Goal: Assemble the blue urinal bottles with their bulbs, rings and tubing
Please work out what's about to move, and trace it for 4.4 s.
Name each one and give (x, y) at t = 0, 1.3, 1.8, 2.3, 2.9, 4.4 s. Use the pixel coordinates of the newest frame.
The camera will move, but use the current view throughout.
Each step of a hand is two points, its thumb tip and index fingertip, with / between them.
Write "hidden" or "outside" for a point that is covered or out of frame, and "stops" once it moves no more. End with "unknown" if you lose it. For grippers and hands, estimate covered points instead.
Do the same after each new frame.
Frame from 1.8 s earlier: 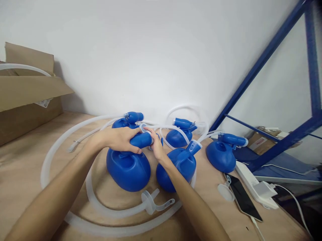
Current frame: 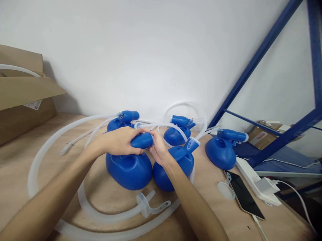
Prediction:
blue urinal bottle: (129, 170) (111, 170) (110, 166) (113, 161) stops
blue bulb with handle: (139, 141) (101, 151) (95, 144) (90, 137) (97, 136) (100, 135)
white plastic ring: (152, 139) (95, 162) (88, 150) (82, 139) (89, 137) (93, 138)
left hand: (142, 151)/(146, 136) (97, 140)/(111, 149) (112, 156)/(121, 143) (111, 146)/(116, 143) (117, 147)/(124, 142) (122, 145)/(124, 140)

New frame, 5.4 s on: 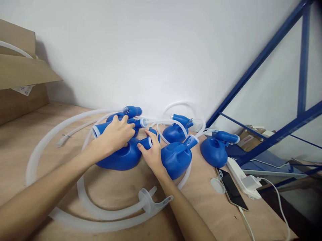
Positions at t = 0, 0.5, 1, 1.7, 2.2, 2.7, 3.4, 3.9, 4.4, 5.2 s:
blue urinal bottle: (120, 156) (121, 156) (127, 161) stops
blue bulb with handle: (103, 129) (100, 132) (105, 140) (115, 140) hidden hidden (147, 123) (161, 133) (168, 141) (158, 131)
white plastic ring: (96, 132) (94, 134) (95, 143) (105, 147) hidden hidden hidden hidden hidden hidden
white plastic ring: (150, 142) (163, 142) stops
translucent lid with strap: (218, 185) (218, 185) (215, 185) (158, 148) (141, 134) (146, 132) (180, 131) (200, 133) (210, 142) (191, 128)
left hand: (125, 138)/(126, 136) (125, 141)/(126, 136) (128, 137)/(131, 117) (135, 127)/(133, 126) unknown
right hand: (140, 143)/(144, 130) (157, 146)/(163, 131) (207, 183)/(207, 184) (164, 137)/(160, 139) (153, 123)/(145, 125) (156, 124)/(150, 125) (195, 116)/(170, 114) (198, 112)/(192, 89) (206, 111)/(174, 97) (187, 121)/(178, 101)

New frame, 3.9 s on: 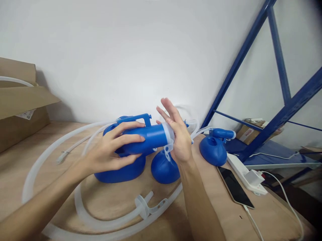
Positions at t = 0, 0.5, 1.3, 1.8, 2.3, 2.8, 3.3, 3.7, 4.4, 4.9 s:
blue bulb with handle: (141, 139) (145, 145) (140, 137) (138, 137) (138, 138) (137, 143) (137, 143) (138, 134) (182, 121) (214, 168)
translucent lid with strap: (169, 135) (170, 141) (162, 131) (161, 135) (160, 140) (160, 144) (161, 144) (159, 136) (200, 116) (204, 154)
translucent corrugated tube with cap: (95, 224) (95, 224) (95, 224) (95, 224) (95, 224) (95, 224) (95, 224) (95, 224) (95, 224) (86, 183)
right hand: (169, 115)/(164, 96) (172, 115)/(148, 106) (164, 125)/(154, 107) (156, 124)/(148, 113) (154, 121)/(150, 124) (149, 129)/(151, 124) (153, 125)/(151, 123) (150, 125)/(148, 120) (188, 120)/(199, 103) (198, 153)/(201, 146)

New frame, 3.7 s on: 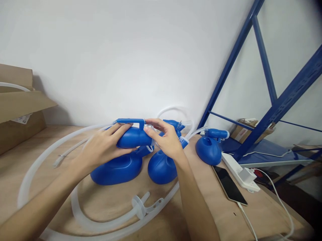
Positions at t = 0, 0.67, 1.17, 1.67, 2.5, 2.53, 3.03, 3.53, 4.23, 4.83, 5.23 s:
blue urinal bottle: (117, 169) (117, 169) (117, 169) (117, 169) (117, 167) (117, 167) (113, 172) (109, 176) (108, 177) (107, 178) (104, 179)
blue bulb with handle: (133, 136) (175, 123) (209, 168) (199, 168) stops
translucent lid with strap: (152, 137) (192, 118) (200, 154) hidden hidden hidden hidden hidden hidden hidden hidden
translucent corrugated tube with cap: (91, 227) (91, 227) (85, 185) (120, 149) (78, 135) (78, 135) (89, 183) (101, 199) (103, 206) (100, 202) (102, 206)
blue urinal bottle with attached tube: (117, 135) (117, 135) (117, 135) (117, 135) (117, 135) (117, 135) (123, 129) (129, 128) stops
blue bulb with attached tube: (124, 122) (124, 122) (124, 122) (124, 122) (124, 122) (124, 122) (135, 118) (143, 126) stops
left hand: (135, 145)/(133, 124) (132, 210)/(130, 193) (136, 229)/(155, 201) (117, 155)/(133, 131) (128, 153)/(124, 145) (128, 156)/(125, 145) (123, 161)/(118, 155) (115, 169)/(117, 157) (117, 163)/(120, 158) (119, 163)/(121, 159) (128, 154)/(131, 148)
right hand: (145, 127)/(143, 122) (181, 121)/(192, 106) (194, 153)/(197, 147) unknown

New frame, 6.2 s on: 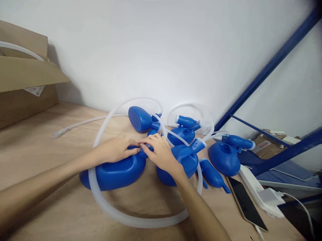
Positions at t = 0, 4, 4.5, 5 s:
blue urinal bottle: (115, 169) (125, 152) stops
translucent corrugated tube with cap: (110, 210) hidden (213, 158) (194, 148)
left hand: (139, 149)/(143, 147) (137, 148)/(146, 140) (148, 112)/(145, 102) (133, 88)/(133, 88)

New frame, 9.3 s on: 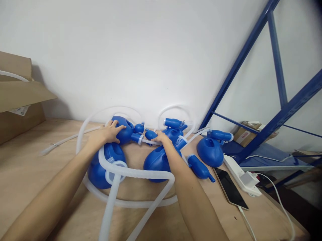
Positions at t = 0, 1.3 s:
blue urinal bottle with attached tube: (122, 131) (117, 134)
left hand: (118, 142)/(126, 127) (118, 139)/(115, 132)

